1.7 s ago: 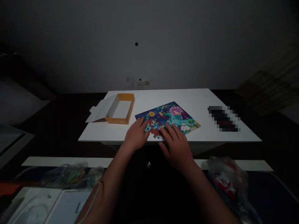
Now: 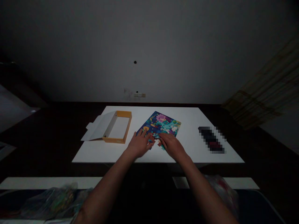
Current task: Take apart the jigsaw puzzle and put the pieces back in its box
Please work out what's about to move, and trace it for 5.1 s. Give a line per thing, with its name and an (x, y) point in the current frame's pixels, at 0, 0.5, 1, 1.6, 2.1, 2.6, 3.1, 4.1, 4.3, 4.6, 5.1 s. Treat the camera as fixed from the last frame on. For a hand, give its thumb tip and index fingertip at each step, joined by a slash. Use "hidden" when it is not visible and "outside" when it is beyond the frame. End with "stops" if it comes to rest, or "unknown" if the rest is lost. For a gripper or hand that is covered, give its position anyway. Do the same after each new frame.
left hand: (152, 143)/(151, 134) (152, 143)/(153, 136) (156, 154)/(155, 138) (152, 149)/(158, 138) (150, 146)/(158, 140) (126, 129)/(129, 123) (147, 145)/(149, 132) (159, 165)/(160, 149) (157, 161)/(161, 151) (156, 151)/(156, 150) (125, 121)/(123, 122)
right hand: (162, 139)/(154, 136) (153, 127)/(153, 129) (133, 125)/(131, 122) (162, 148)/(157, 144) (163, 148)/(159, 146) (163, 148)/(161, 143) (129, 126)/(127, 120) (159, 142)/(153, 139) stops

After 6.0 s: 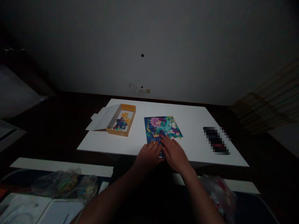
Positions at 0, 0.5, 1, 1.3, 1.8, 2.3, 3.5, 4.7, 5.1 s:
colorful jigsaw puzzle: (162, 129) (162, 129) (161, 131) (162, 129) (162, 129) (160, 130) (159, 137) (159, 133) (161, 136)
left hand: (163, 160)/(161, 148) (163, 146)/(158, 147) (125, 114)/(124, 118) (114, 117)/(116, 116) (141, 143)/(145, 140) (161, 159)/(164, 146) (126, 123)/(125, 115) (157, 158)/(166, 151) (142, 147)/(149, 143)
right hand: (164, 148)/(157, 141) (168, 153)/(163, 142) (170, 159)/(159, 152) (149, 138)/(142, 135) (147, 124)/(143, 119) (164, 150)/(158, 141) (161, 158)/(157, 154) (169, 142)/(165, 141) (142, 127)/(138, 127)

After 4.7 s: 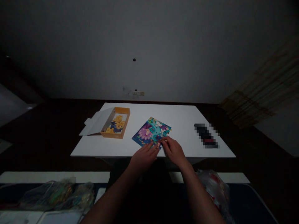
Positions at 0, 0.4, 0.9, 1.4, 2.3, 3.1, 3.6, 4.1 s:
colorful jigsaw puzzle: (151, 132) (153, 133) (153, 133) (157, 130) (154, 137) (153, 138) (154, 138) (157, 139)
left hand: (153, 157)/(161, 150) (137, 147)/(143, 143) (122, 127)/(121, 120) (154, 145)/(155, 134) (154, 155)/(156, 149) (117, 114)/(124, 117) (123, 123)/(119, 114) (153, 157)/(154, 144)
right hand: (163, 141)/(159, 140) (136, 128)/(132, 128) unknown

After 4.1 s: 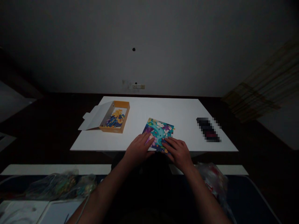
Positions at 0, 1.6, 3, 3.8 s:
colorful jigsaw puzzle: (158, 134) (155, 126) (152, 126) (152, 126)
yellow-backed chunk of puzzle pieces: hidden (157, 131) (157, 123) (113, 115)
left hand: (154, 152)/(155, 138) (150, 131)/(149, 131) (109, 113)/(112, 108) (108, 123)/(114, 121)
right hand: (167, 150)/(159, 144) (159, 130)/(157, 129) (157, 125)/(156, 122) (114, 110)/(115, 112)

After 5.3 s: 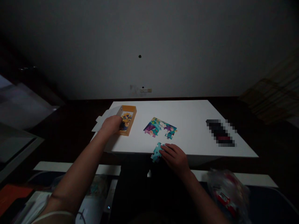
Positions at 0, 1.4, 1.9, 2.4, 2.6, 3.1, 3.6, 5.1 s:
teal, yellow-backed chunk of puzzle pieces: (157, 152) (130, 119) (125, 117) (123, 119) (123, 120) (123, 118) hidden hidden
left hand: (122, 126)/(121, 125) (121, 121)/(122, 121) (119, 121)/(121, 116) (120, 121)/(120, 110) (117, 121)/(117, 110) (117, 124)/(118, 113) (114, 124)/(115, 112) (153, 131)/(155, 122)
right hand: (164, 154)/(158, 153) (133, 117)/(132, 120) (126, 113)/(124, 116) (122, 116)/(119, 116) (123, 115)/(122, 116) (122, 108)/(120, 111) (119, 107)/(116, 107) (167, 133)/(165, 130)

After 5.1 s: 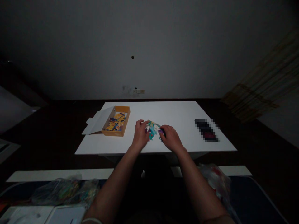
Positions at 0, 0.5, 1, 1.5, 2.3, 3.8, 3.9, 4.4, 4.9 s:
colorful jigsaw puzzle: (154, 129) (152, 128) (157, 128) (158, 127) (159, 128) (163, 132) (163, 132) (156, 129) (155, 140)
left hand: (147, 132)/(149, 122) (146, 130)/(150, 128) (149, 138)/(149, 129) (148, 138)/(149, 126) (146, 138)/(148, 131) unknown
right hand: (161, 133)/(159, 130) (156, 134)/(152, 129) (153, 137)/(149, 131) (153, 138)/(146, 132) (150, 138)/(150, 134) (142, 127)/(139, 120) (151, 133)/(149, 126) (157, 148)/(155, 136) (164, 153)/(157, 146)

